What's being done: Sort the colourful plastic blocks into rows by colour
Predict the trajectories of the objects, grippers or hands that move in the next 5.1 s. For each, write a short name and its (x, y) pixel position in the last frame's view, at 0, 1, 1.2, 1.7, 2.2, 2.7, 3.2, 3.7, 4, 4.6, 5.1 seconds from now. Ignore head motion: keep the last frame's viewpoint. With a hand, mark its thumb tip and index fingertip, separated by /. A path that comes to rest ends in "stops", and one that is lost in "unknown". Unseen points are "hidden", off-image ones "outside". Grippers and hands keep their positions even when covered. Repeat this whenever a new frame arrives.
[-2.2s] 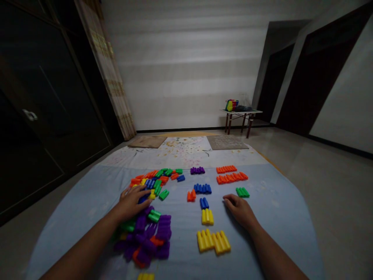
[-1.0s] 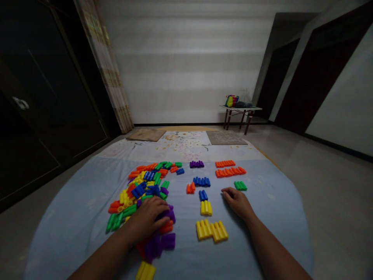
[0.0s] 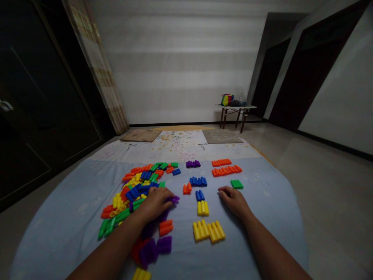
purple plastic block: (174, 200) (172, 187) (171, 187) (182, 167) (190, 161) stops
small blue plastic block: (177, 171) (177, 171) (177, 171) hidden hidden hidden (177, 170) (174, 184) (175, 187) hidden hidden
small orange plastic block: (187, 188) (187, 188) (187, 188) (187, 188) (187, 188) (187, 188) (187, 188) (187, 188) (187, 188) (188, 187) (182, 181)
left hand: (173, 202)/(176, 198) (171, 194)/(176, 182) (167, 193)/(176, 182) (180, 173)/(182, 164) (190, 164)/(188, 159) (184, 164)/(182, 157) (175, 175)/(177, 168) (167, 187)/(178, 178) (174, 186)/(172, 182) (191, 189)/(187, 182) (176, 178)/(173, 174)

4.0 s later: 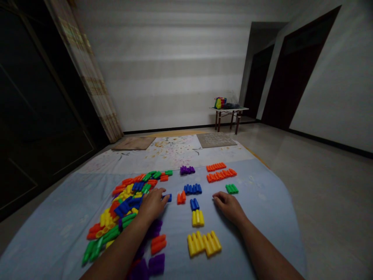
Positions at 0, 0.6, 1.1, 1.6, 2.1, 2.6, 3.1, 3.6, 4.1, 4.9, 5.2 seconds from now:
small orange plastic block: (181, 198) (183, 196) (176, 190) (173, 186) (178, 208) (181, 206) (176, 203) (178, 203) (179, 201) (225, 165) (226, 166)
left hand: (168, 196)/(166, 192) (185, 198)/(182, 191) (169, 187)/(167, 184) (173, 187)/(174, 192) (173, 199)/(178, 190) (174, 204)/(181, 204) (177, 208)/(171, 208) (175, 206)/(181, 201) (178, 205)/(180, 196) (227, 172)/(224, 166) (227, 172)/(226, 166)

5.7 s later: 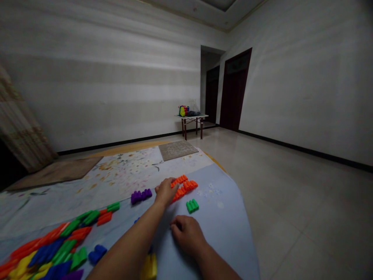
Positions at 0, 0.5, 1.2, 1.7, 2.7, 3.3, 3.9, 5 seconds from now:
small orange plastic block: outside outside outside outside (148, 204) (165, 188) stops
left hand: (178, 185)/(176, 181) (119, 228)/(121, 223) outside outside/(107, 273) (144, 212)/(147, 199) (166, 191)/(165, 189) (143, 199)/(144, 193) outside

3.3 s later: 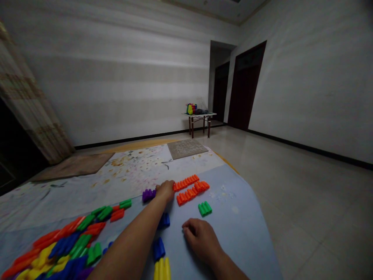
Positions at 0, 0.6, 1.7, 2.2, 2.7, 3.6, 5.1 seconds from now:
small purple plastic block: hidden hidden outside outside outside outside (165, 206)
left hand: (176, 190)/(175, 188) (156, 198)/(156, 192) outside outside outside outside/(125, 275) (146, 222)/(151, 217)

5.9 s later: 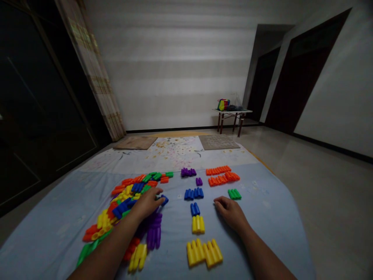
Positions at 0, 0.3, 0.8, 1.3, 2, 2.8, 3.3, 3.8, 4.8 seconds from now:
small blue plastic block: (164, 200) (165, 199) (170, 202) (187, 209) (190, 208) stops
yellow three-tube block: (195, 253) (195, 253) (195, 253) (195, 253) (195, 253) (195, 253) (201, 255) (205, 255) (200, 254)
left hand: (164, 198)/(163, 192) (166, 202)/(167, 192) (169, 208)/(172, 197) (186, 217)/(188, 204) (190, 214)/(190, 206) (197, 229)/(196, 217) (208, 268)/(206, 249) (212, 270)/(213, 253) (201, 276)/(203, 244)
right hand: (217, 202)/(214, 204) (217, 203)/(213, 203) (217, 203)/(214, 204) (217, 203)/(214, 203) (217, 203)/(214, 203) (217, 203)/(214, 203) (218, 204)/(215, 203) (218, 204)/(215, 204) (216, 215)/(219, 219)

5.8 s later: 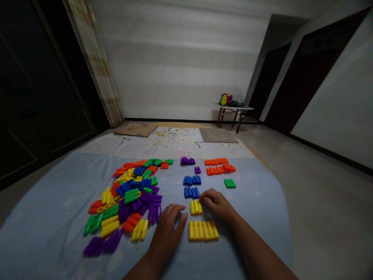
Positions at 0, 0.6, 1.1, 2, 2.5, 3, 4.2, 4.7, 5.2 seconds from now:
purple plastic block: (154, 215) (154, 215) (154, 215) (154, 215) (156, 214) (165, 208) (174, 170) (179, 160) (179, 161)
left hand: (186, 215)/(187, 211) (187, 216)/(188, 213) (187, 217)/(189, 213) (184, 219)/(189, 217) (157, 211)/(154, 204) (166, 212)/(168, 208) (172, 174)/(173, 166) (178, 161)/(179, 159) (177, 164)/(178, 159)
right hand: (205, 200)/(200, 201) (207, 198)/(201, 200) (205, 202)/(200, 205) (212, 193)/(207, 191) (212, 193)/(206, 191) (212, 193)/(206, 192) (210, 191)/(204, 191) stops

